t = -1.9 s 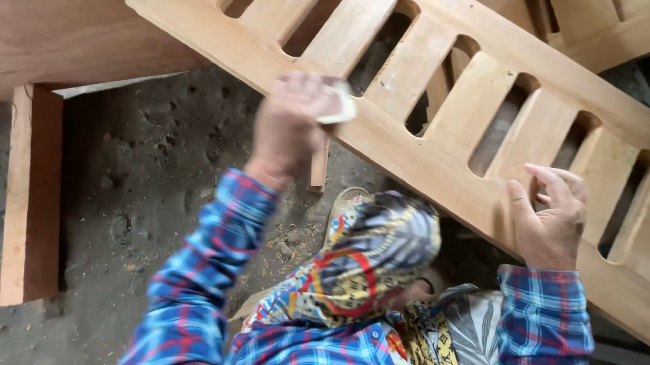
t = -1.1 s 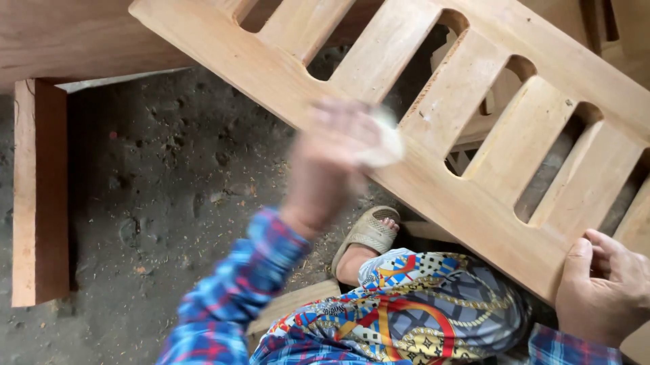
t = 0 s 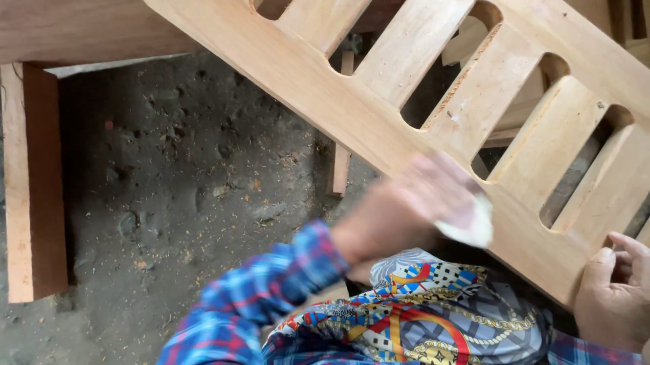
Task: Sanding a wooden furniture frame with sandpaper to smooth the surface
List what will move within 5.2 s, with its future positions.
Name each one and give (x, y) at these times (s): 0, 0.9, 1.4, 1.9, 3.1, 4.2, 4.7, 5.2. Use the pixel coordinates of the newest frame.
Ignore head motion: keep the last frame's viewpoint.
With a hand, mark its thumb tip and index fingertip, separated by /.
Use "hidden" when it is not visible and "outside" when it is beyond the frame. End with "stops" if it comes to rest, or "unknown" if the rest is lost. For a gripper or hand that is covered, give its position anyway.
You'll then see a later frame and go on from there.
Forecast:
folded sandpaper: (464, 208) (450, 183) (433, 185) hidden (523, 255) (495, 220) (510, 255) (353, 94)
left hand: (445, 207)/(465, 192) (430, 171)/(456, 158) (407, 173)/(431, 154) outside/(176, 12) (503, 253)/(525, 235) (467, 219)/(506, 210) (487, 255)/(516, 236) (359, 113)/(351, 91)
right hand: (609, 252)/(610, 238) (604, 254)/(605, 240) (617, 259)/(615, 244) (630, 260)/(626, 246) (612, 259)/(610, 246) (627, 276)/(620, 258) (614, 251)/(610, 243) (607, 249)/(604, 242)

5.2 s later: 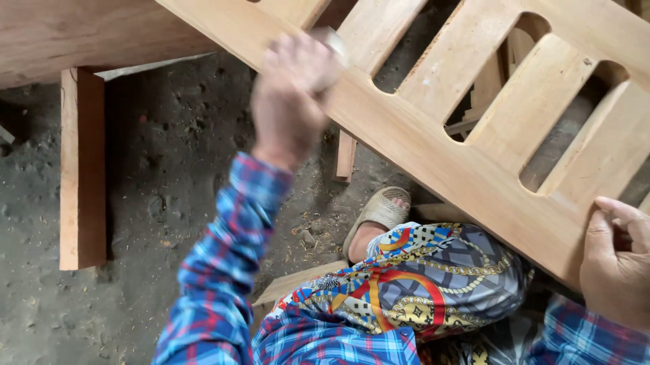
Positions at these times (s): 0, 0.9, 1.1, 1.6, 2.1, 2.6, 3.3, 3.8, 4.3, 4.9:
folded sandpaper: (325, 51) (415, 165) (378, 133) (451, 173) (524, 213) (363, 94) (323, 39) (501, 188) (449, 115) hidden
left hand: (331, 68)/(323, 48) (398, 159)/(412, 127) (371, 135)/(383, 106) (272, 33)/(258, 52) (509, 256)/(533, 207) (355, 116)/(372, 83) (315, 58)/(329, 37) (485, 209)/(511, 186) (420, 138)/(446, 107) (300, 37)/(299, 23)
right hand: (601, 209)/(599, 204) (613, 212)/(608, 203) (615, 215)/(607, 206) (602, 209)/(600, 206) (603, 205)/(597, 199) (587, 211)/(587, 202) (594, 208)/(588, 203) (595, 211)/(591, 205) (593, 211)/(589, 209) (582, 215)/(585, 205)

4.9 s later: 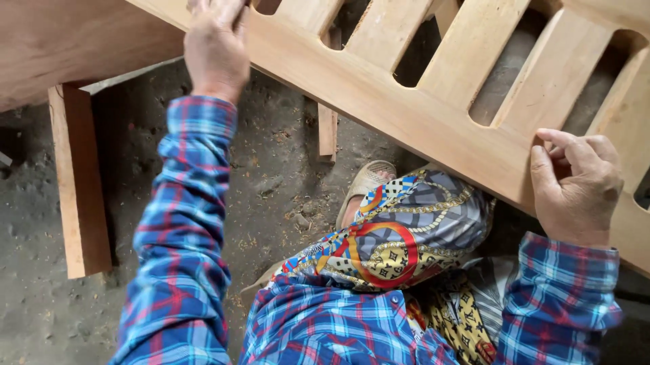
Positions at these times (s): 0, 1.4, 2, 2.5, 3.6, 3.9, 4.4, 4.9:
folded sandpaper: hidden hidden (245, 16) hidden (598, 229) outside (627, 224) outside
left hand: (250, 6)/outside (293, 60)/(309, 29) (265, 25)/(239, 9) (459, 132)/(460, 58) (426, 81)/(445, 54) (426, 79)/(445, 55) (421, 81)/(436, 54) (422, 79)/(436, 59)

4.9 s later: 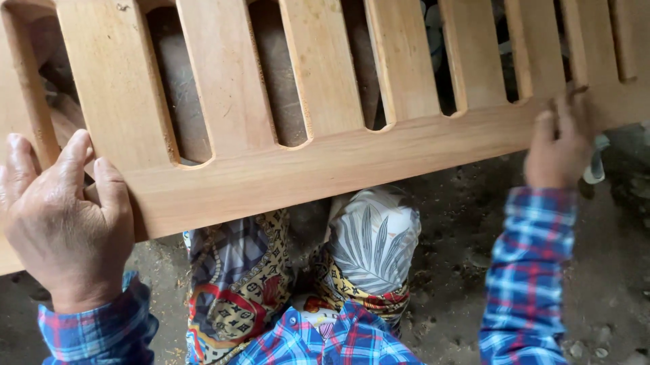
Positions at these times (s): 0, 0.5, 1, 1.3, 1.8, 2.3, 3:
folded sandpaper: (571, 103) (507, 129) (359, 183) (250, 221) (323, 167) hidden hidden
left hand: (92, 168)/(88, 137) (87, 168)/(94, 144) (90, 173)/(80, 141) (89, 174)/(78, 144) (88, 175)/(75, 151) (91, 177)/(74, 150) (85, 176)/(73, 157)
right hand: (539, 116)/(553, 98) (464, 158)/(478, 131) (325, 216)/(334, 168) (234, 269)/(214, 229) (317, 187)/(309, 172) (386, 157)/(378, 148) (284, 196)/(275, 182)

